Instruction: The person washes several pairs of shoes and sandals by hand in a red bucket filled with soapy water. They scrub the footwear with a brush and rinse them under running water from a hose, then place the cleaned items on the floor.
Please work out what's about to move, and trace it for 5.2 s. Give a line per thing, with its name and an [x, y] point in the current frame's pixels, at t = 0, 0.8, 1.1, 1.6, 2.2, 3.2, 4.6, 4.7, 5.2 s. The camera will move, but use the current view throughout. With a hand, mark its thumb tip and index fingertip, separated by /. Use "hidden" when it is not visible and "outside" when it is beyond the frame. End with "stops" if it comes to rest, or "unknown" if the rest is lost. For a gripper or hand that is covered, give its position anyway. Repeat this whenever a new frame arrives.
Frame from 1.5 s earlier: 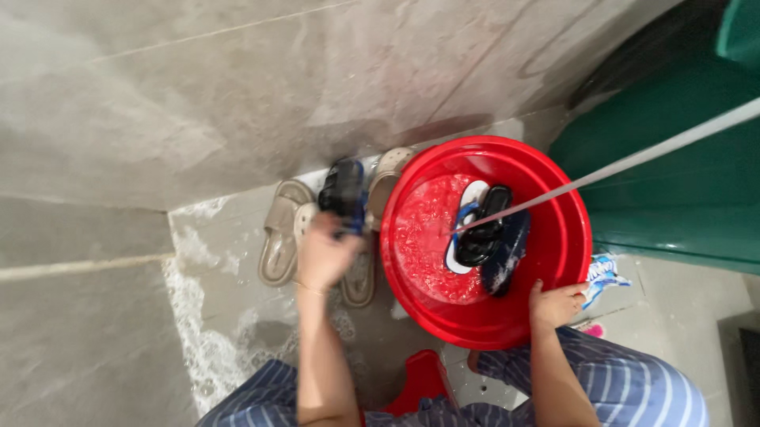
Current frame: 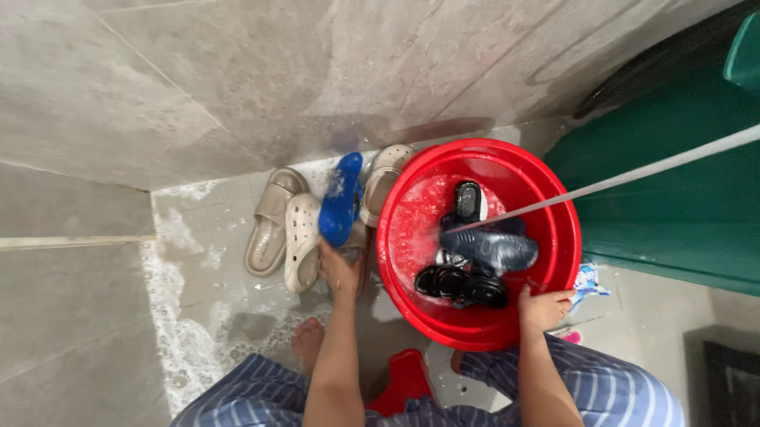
navy slide sandal: [505, 229] [510, 235] [518, 212] [511, 231] stops
navy slide sandal: [489, 249] [468, 247] hidden hidden hidden hidden hidden hidden hidden
blue and white flip-flop: [341, 199] [300, 195] [446, 198] [442, 186] stops
taupe slide sandal: [355, 251] [324, 269] [435, 293] [474, 277] stops
taupe slide sandal: [273, 221] [273, 221] [273, 221] [273, 221] [264, 233] [498, 208] [557, 211] [554, 204] [496, 192]
cream clog: [303, 242] [259, 239] [386, 223] [414, 252] [414, 252] hidden hidden hidden hidden
cream clog: [384, 181] [384, 181] [384, 181] [384, 181] [344, 190] [509, 231] [520, 260] [520, 260] [497, 231]
left hand: [357, 256]/[315, 239] [283, 272]/[269, 241] [400, 274]/[392, 234] [297, 224]/[292, 223] [276, 238]/[267, 241] [479, 191]/[469, 178] [508, 227]/[481, 199] [503, 217]/[476, 197] [475, 208]/[453, 192]
right hand: [526, 281]/[584, 291] [466, 273]/[487, 229] [493, 232]/[517, 216] [403, 232]/[404, 212] [357, 183]/[354, 181] [534, 224]/[546, 219] [615, 197]/[583, 175] [607, 202]/[560, 177] [484, 237]/[503, 218]

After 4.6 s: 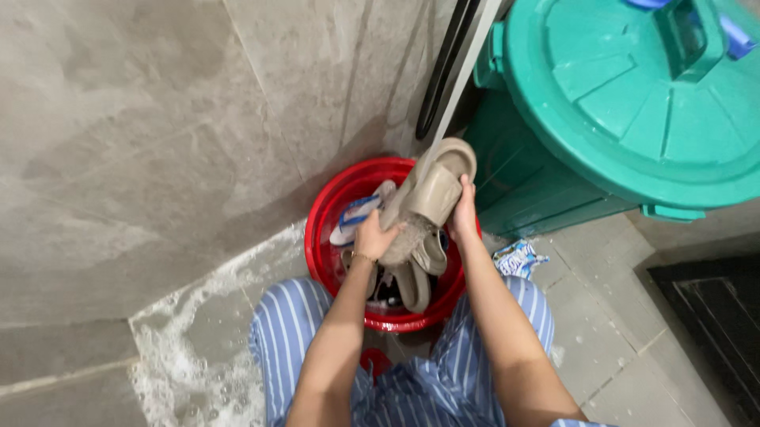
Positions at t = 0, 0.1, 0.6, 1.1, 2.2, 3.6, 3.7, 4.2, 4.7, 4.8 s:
taupe slide sandal: [411, 282] [411, 282] [411, 282] [411, 282] [404, 280] [400, 203] [416, 213] [423, 226] [418, 225] [428, 220]
taupe slide sandal: [427, 200] [425, 196] [384, 203] [345, 240] [337, 243] [337, 243] [337, 243] [368, 251] [374, 261] [390, 255]
cream clog: [429, 249] [429, 249] [419, 234] [391, 197] [385, 222] [378, 206] stops
left hand: [406, 226]/[384, 213] [402, 220]/[379, 213] [377, 221]/[360, 215] [382, 219]/[358, 207] [373, 222]/[378, 223] [400, 237]/[381, 221] [377, 235]/[350, 234] [375, 261]/[356, 243] [363, 272]/[354, 267] [383, 269]/[376, 260]
right hand: [467, 175]/[446, 167] [465, 180]/[435, 175] [411, 242]/[423, 222] [396, 228]/[394, 216] [400, 274]/[423, 244] [423, 218]/[428, 211] [431, 218]/[440, 218] [438, 234]/[446, 231] [431, 229]/[432, 228] [439, 224]/[440, 221]

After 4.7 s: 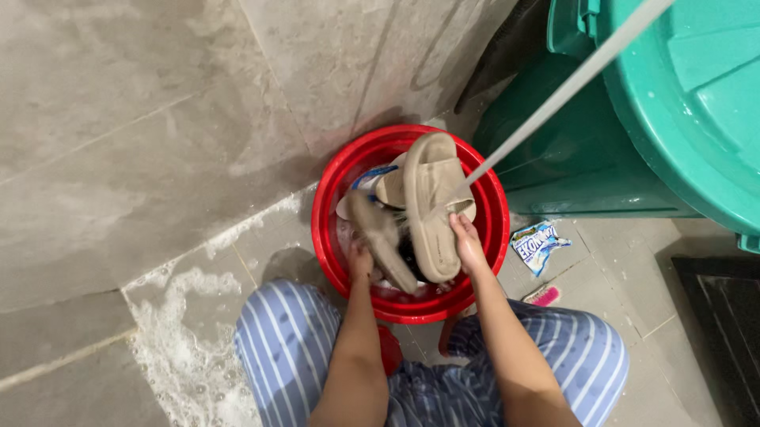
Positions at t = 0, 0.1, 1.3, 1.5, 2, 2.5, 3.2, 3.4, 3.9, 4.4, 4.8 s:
taupe slide sandal: [435, 206] [447, 201] [442, 187] [449, 194] hidden hidden hidden hidden hidden hidden hidden
taupe slide sandal: [382, 241] [400, 235] stops
cream clog: hidden [367, 243] [364, 233] [360, 236] [402, 206] [444, 205] [423, 213] [421, 221] [409, 234] [402, 241] [394, 249]
scrub brush with pink bristles: [544, 297] [544, 297] [544, 297] [544, 297] [544, 297] [544, 297] [544, 297] [544, 297] [543, 295] [565, 290] [590, 284]
left hand: [369, 251]/[359, 244] [391, 249]/[384, 238] [395, 258]/[387, 253] [388, 251]/[378, 243] [352, 230]/[362, 213] [406, 232]/[397, 209] [411, 217]/[388, 203] [410, 229]/[391, 211] [399, 239]/[380, 222] [395, 242]/[382, 236] [387, 257]/[363, 240]
right hand: [452, 215]/[451, 211] [461, 210]/[461, 205] [451, 219]/[472, 205] [455, 209]/[476, 194] [455, 195]/[448, 183] [467, 201]/[482, 178] [457, 204]/[462, 185] [500, 227]/[498, 210] [538, 284]/[551, 298] [520, 280]/[542, 285] [578, 266]/[608, 260]

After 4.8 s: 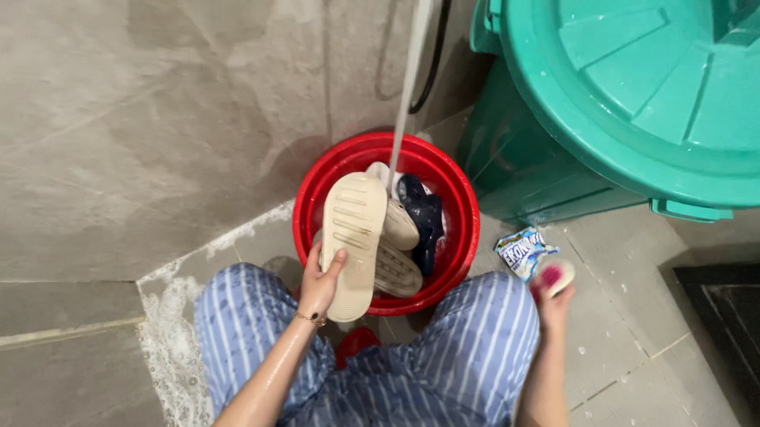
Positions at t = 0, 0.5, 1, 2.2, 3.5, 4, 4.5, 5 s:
cream clog: [351, 246] [323, 236] [329, 238] [324, 226] [333, 218] [361, 250] [383, 239] [397, 206]
scrub brush with pink bristles: [551, 279] [353, 245] [341, 259] [356, 244] [381, 243] [398, 196] [403, 238] [524, 232]
left hand: [342, 251]/[327, 239] [315, 254]/[305, 234] [321, 276]/[313, 253] [326, 271]/[314, 250] [330, 265]/[311, 241] [349, 267]/[351, 259] [369, 257]/[375, 246] [401, 240]/[372, 201]
right hand: [540, 263]/[572, 257] [330, 263]/[330, 234] [331, 283]/[329, 253] [331, 265]/[342, 237] [348, 264]/[360, 235] [354, 229]/[391, 209] [373, 261]/[386, 228] [474, 199]/[492, 189]

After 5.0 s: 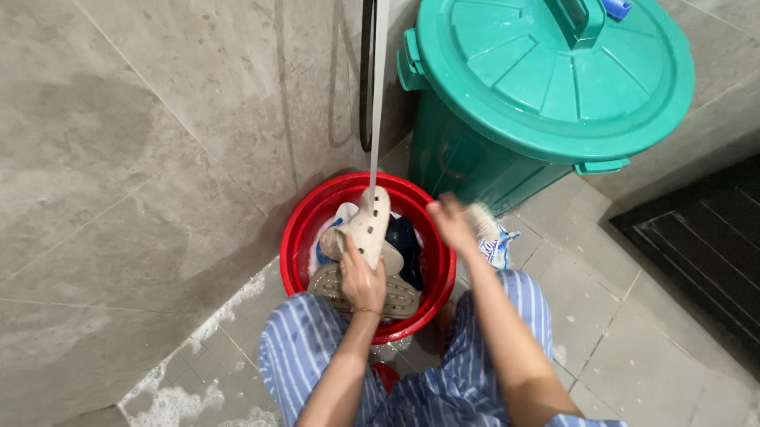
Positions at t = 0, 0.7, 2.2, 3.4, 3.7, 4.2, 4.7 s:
navy slide sandal: [405, 247] hidden [388, 210] [359, 238] [387, 251] [384, 236] [351, 262]
navy slide sandal: hidden hidden [355, 235] [309, 258] [323, 259] [349, 251] [321, 263]
cream clog: [367, 230] [374, 233] [317, 258] hidden hidden hidden hidden
scrub brush with pink bristles: [481, 223] [460, 248] stops
left hand: [380, 259]/[344, 232] [372, 251]/[358, 244] [372, 254]/[351, 238] [311, 270]/[307, 264] [337, 258]/[325, 249] [379, 251]/[369, 243] [353, 265]/[326, 256]
right hand: [430, 205]/[442, 193] [394, 212]/[375, 213] [390, 246]/[395, 228] [361, 265]/[349, 255] [391, 276]/[378, 266] [387, 272]/[382, 260] [367, 263]/[366, 234]

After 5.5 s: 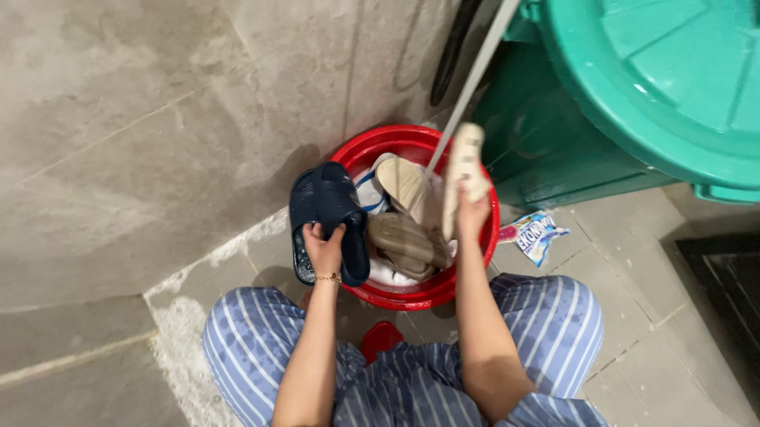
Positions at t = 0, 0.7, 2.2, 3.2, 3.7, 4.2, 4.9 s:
navy slide sandal: [341, 223] [447, 174] [406, 235] [371, 213] [403, 234] [557, 262] [521, 265]
navy slide sandal: [309, 225] [396, 171] [367, 198] stops
taupe slide sandal: [406, 244] [406, 244] [406, 244] [406, 244] [406, 244] [406, 244] [448, 221]
cream clog: [464, 180] [481, 197] [451, 216] [404, 168] [426, 197] [603, 295] [497, 305]
left hand: [342, 225]/[316, 218] [433, 203]/[411, 173] [363, 242]/[345, 227] [366, 238]/[353, 207] [399, 235]/[398, 215] [542, 296]/[545, 269] [422, 215]/[413, 209]
right hand: [460, 183]/[468, 177] [477, 218]/[493, 203] [478, 230]/[505, 228] [434, 196]/[414, 184] [454, 223]/[435, 211] [613, 313]/[597, 290] [421, 244]/[444, 207]

